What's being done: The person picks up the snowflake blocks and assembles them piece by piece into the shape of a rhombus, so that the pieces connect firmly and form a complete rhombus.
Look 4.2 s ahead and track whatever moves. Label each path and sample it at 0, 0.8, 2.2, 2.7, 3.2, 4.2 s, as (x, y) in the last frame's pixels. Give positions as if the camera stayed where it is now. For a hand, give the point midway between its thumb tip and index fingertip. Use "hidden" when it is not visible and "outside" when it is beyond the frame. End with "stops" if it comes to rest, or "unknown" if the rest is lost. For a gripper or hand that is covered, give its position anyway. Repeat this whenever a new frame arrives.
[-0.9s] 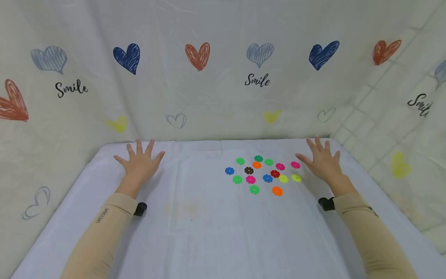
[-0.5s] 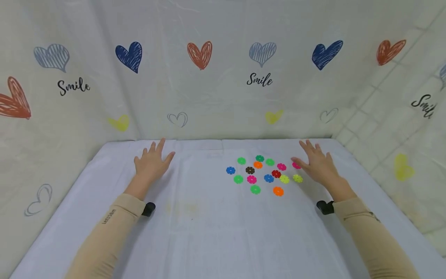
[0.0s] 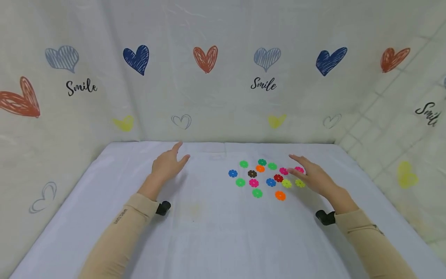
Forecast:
blue snowflake block: (233, 174) (233, 174) (234, 173) (232, 173) (221, 170) (215, 174)
orange snowflake block: (280, 195) (280, 195) (280, 196) (281, 195) (276, 189) (240, 170)
left hand: (190, 149) (220, 159) (239, 174) (237, 173) (227, 169) (221, 172)
right hand: (295, 164) (286, 182) (286, 197) (287, 195) (283, 187) (249, 170)

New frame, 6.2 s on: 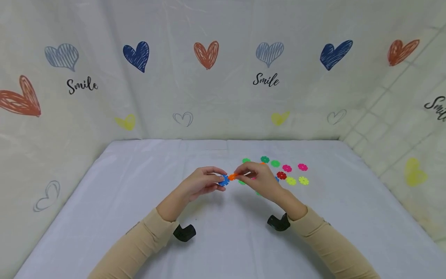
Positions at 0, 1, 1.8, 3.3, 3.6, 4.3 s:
light green snowflake block: (260, 191) (260, 191) (261, 191) (255, 183) (248, 177) (237, 176)
right hand: (241, 178) (244, 176) (266, 188) (261, 182) (254, 176) (242, 174)

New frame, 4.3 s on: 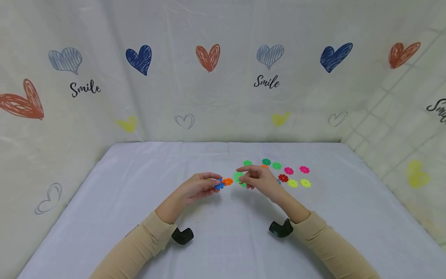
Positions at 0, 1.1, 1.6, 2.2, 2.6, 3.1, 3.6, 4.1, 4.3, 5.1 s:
blue snowflake block: (220, 184) (222, 183) (224, 186) (225, 187) (220, 187) (214, 182) (212, 180) (213, 179) (212, 178) (215, 180)
orange snowflake block: (228, 181) (229, 180) (231, 182) (232, 183) (227, 183) (221, 178) (218, 176) (219, 175) (218, 173) (222, 176)
light green snowflake block: (238, 177) (237, 179) (238, 180) (239, 182) (234, 182) (227, 176) (225, 174) (226, 173) (224, 171) (229, 175)
pink snowflake block: (258, 184) (258, 184) (258, 184) (258, 184) (258, 184) (258, 184) (258, 184) (258, 183) (258, 183) (255, 174)
left hand: (227, 181) (230, 179) (233, 183) (236, 184) (230, 184) (223, 180) (222, 177) (222, 176) (221, 175) (225, 177)
right hand: (244, 176) (244, 177) (245, 178) (245, 180) (248, 177) (264, 179) (267, 183) (265, 184) (266, 184) (262, 173)

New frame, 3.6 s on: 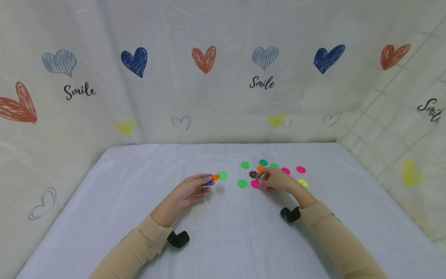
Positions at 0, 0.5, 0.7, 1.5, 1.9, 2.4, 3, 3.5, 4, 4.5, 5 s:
blue snowflake block: (209, 181) (210, 181) (209, 179) (212, 181) (213, 184) (215, 186) (218, 188) (214, 189) stops
orange snowflake block: (215, 177) (216, 176) (215, 174) (219, 177) (220, 180) (223, 183) (225, 185) (221, 188) stops
light green snowflake block: (222, 175) (223, 174) (221, 172) (226, 176) (227, 178) (230, 181) (232, 183) (228, 186) stops
pink snowflake block: (255, 184) (255, 184) (255, 184) (252, 174) (246, 173) (241, 177) (241, 181) (237, 182) stops
left hand: (219, 179) (219, 177) (218, 176) (222, 178) (225, 180) (227, 182) (230, 184) (238, 186) stops
right hand: (264, 184) (262, 184) (263, 184) (259, 174) (254, 173) (250, 178) (250, 181) (245, 185) stops

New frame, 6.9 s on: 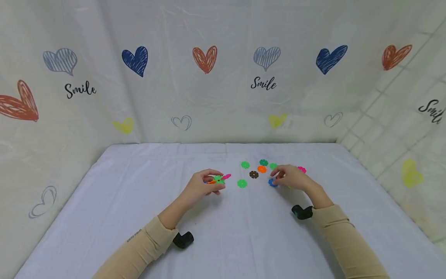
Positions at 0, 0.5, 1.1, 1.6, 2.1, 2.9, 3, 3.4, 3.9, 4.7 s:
blue snowflake block: (207, 181) (207, 192) (206, 193) (208, 193) (211, 193) (213, 194) (212, 194) (212, 193) (214, 192) (216, 193)
blue snowflake block: (272, 182) (272, 182) (270, 181) (254, 165) (239, 164) (234, 170) stops
left hand: (230, 180) (228, 177) (226, 174) (229, 174) (231, 173) (233, 176) (233, 175) stops
right hand: (278, 181) (279, 183) (278, 181) (260, 163) (245, 162) (240, 167) stops

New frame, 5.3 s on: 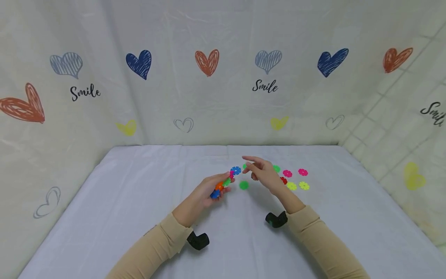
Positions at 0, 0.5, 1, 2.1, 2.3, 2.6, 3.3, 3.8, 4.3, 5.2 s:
blue snowflake block: (215, 195) (214, 196) (215, 197) (215, 199) (215, 200) (217, 203) (214, 202) (214, 204) hidden hidden
orange snowflake block: (220, 187) (219, 188) (221, 190) (221, 193) (221, 193) (223, 196) (223, 196) (223, 199) hidden hidden
light green snowflake block: (227, 182) (227, 184) (228, 186) (228, 190) (228, 190) (230, 192) (230, 194) (228, 196) (222, 186) (226, 188)
pink snowflake block: (232, 175) (231, 176) (233, 179) (232, 184) (233, 184) (235, 185) (236, 188) (235, 187) (230, 185) (233, 187)
blue snowflake block: (236, 170) (235, 171) (237, 173) (237, 178) (238, 180) (241, 181) (242, 185) (242, 186) (237, 185) (241, 188)
brown snowflake block: (254, 177) (254, 177) (256, 176) (247, 167) (246, 167) (244, 171) (246, 178) (244, 178) (242, 178) (245, 181)
left hand: (236, 174) (236, 176) (237, 178) (239, 182) (239, 183) (240, 185) (242, 185) (245, 185) (242, 187) (247, 190)
right hand: (250, 162) (260, 173) (261, 178) (254, 166) (251, 165) (251, 168) (251, 175) (249, 176) (248, 176) (251, 178)

